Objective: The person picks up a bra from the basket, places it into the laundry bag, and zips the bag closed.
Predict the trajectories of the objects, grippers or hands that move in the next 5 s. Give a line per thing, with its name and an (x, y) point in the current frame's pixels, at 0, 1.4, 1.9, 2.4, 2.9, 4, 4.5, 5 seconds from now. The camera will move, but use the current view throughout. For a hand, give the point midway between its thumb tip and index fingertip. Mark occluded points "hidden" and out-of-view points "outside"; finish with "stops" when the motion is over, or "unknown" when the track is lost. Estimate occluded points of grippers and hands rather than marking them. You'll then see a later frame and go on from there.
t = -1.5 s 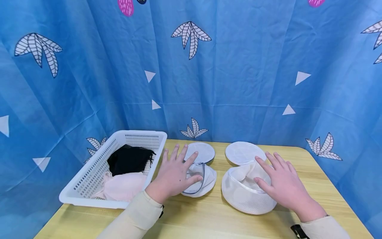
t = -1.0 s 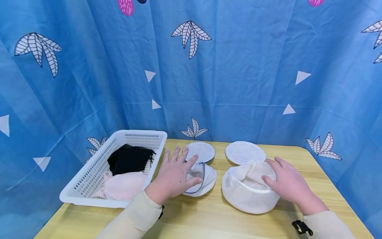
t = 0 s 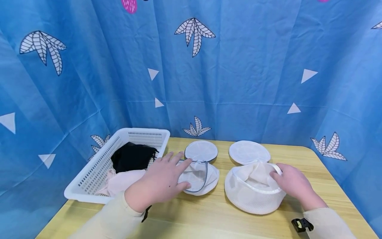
black bra: (134, 157) (139, 158) (143, 160) (146, 155) (168, 131) (253, 148) (257, 168) (261, 182)
large white mesh laundry bag: (254, 187) (254, 187) (254, 186) (253, 186) (251, 186) (246, 187) (247, 190) (247, 193)
left hand: (189, 172) (136, 150) (137, 159) (138, 154) (161, 130) (244, 142) (249, 162) (252, 181)
right hand: (270, 174) (271, 176) (269, 176) (267, 172) (265, 166) (265, 168) (269, 169) (267, 165)

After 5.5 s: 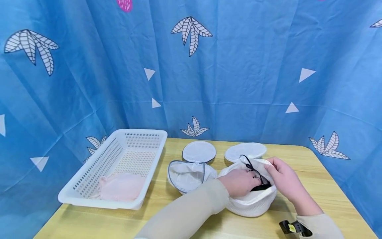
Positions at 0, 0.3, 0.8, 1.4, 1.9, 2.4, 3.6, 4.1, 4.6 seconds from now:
large white mesh laundry bag: (251, 196) (253, 196) (251, 193) (248, 190) (249, 188) (250, 184) (253, 188) stops
left hand: (255, 187) (253, 188) (256, 175) (227, 168) (222, 154) (218, 148) (230, 156) (234, 150) (234, 154)
right hand: (263, 165) (266, 162) (269, 161) (269, 160) (271, 160) (277, 159) (277, 162) (267, 154) (267, 157)

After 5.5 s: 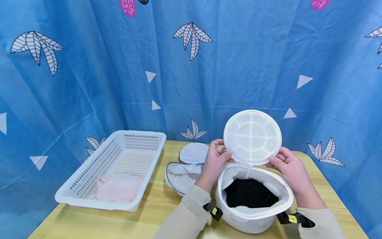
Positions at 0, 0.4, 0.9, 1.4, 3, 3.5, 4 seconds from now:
large white mesh laundry bag: (252, 190) (254, 190) (254, 193) (253, 194) (254, 200) stops
left hand: (226, 147) (228, 149) (229, 158) (225, 165) (245, 168) stops
right hand: (267, 153) (269, 156) (272, 164) (272, 171) (258, 163) unknown

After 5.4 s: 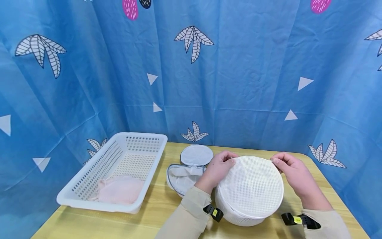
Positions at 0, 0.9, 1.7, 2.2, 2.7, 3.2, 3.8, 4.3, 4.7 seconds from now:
large white mesh laundry bag: (249, 191) (254, 200) (251, 204) (250, 203) (250, 202) (249, 199) (249, 196) (252, 195) (258, 200)
left hand: (235, 159) (247, 169) (249, 174) (247, 172) (245, 170) (240, 165) (235, 161) (238, 161) (244, 173)
right hand: (271, 160) (259, 163) (252, 167) (253, 170) (254, 168) (259, 164) (264, 161) (267, 159) (262, 161)

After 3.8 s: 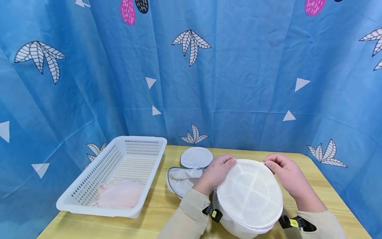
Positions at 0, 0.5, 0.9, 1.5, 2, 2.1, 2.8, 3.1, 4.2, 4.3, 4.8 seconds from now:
large white mesh laundry bag: (249, 197) (253, 197) (258, 201) (253, 205) (251, 206) (251, 206) (247, 203) (247, 202) (250, 198) (252, 199) (254, 206)
left hand: (235, 162) (237, 162) (244, 174) (247, 176) (246, 178) (245, 177) (240, 172) (239, 170) (239, 163) (241, 163) (245, 175)
right hand: (263, 162) (266, 160) (261, 162) (252, 170) (250, 172) (251, 172) (254, 169) (255, 168) (263, 162) (263, 162) (256, 169)

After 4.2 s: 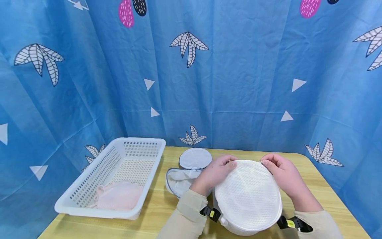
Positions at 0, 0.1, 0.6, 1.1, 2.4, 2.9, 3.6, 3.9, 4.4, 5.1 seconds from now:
large white mesh laundry bag: (248, 197) (250, 198) (252, 205) (250, 206) (244, 198) (253, 202) (250, 207) (250, 207) (249, 207) (243, 202)
left hand: (237, 163) (239, 163) (242, 175) (245, 179) (232, 166) (244, 169) (247, 178) (245, 180) (244, 179) (235, 169)
right hand: (260, 161) (260, 161) (254, 169) (251, 171) (259, 164) (260, 163) (250, 169) (250, 171) (250, 171) (255, 167)

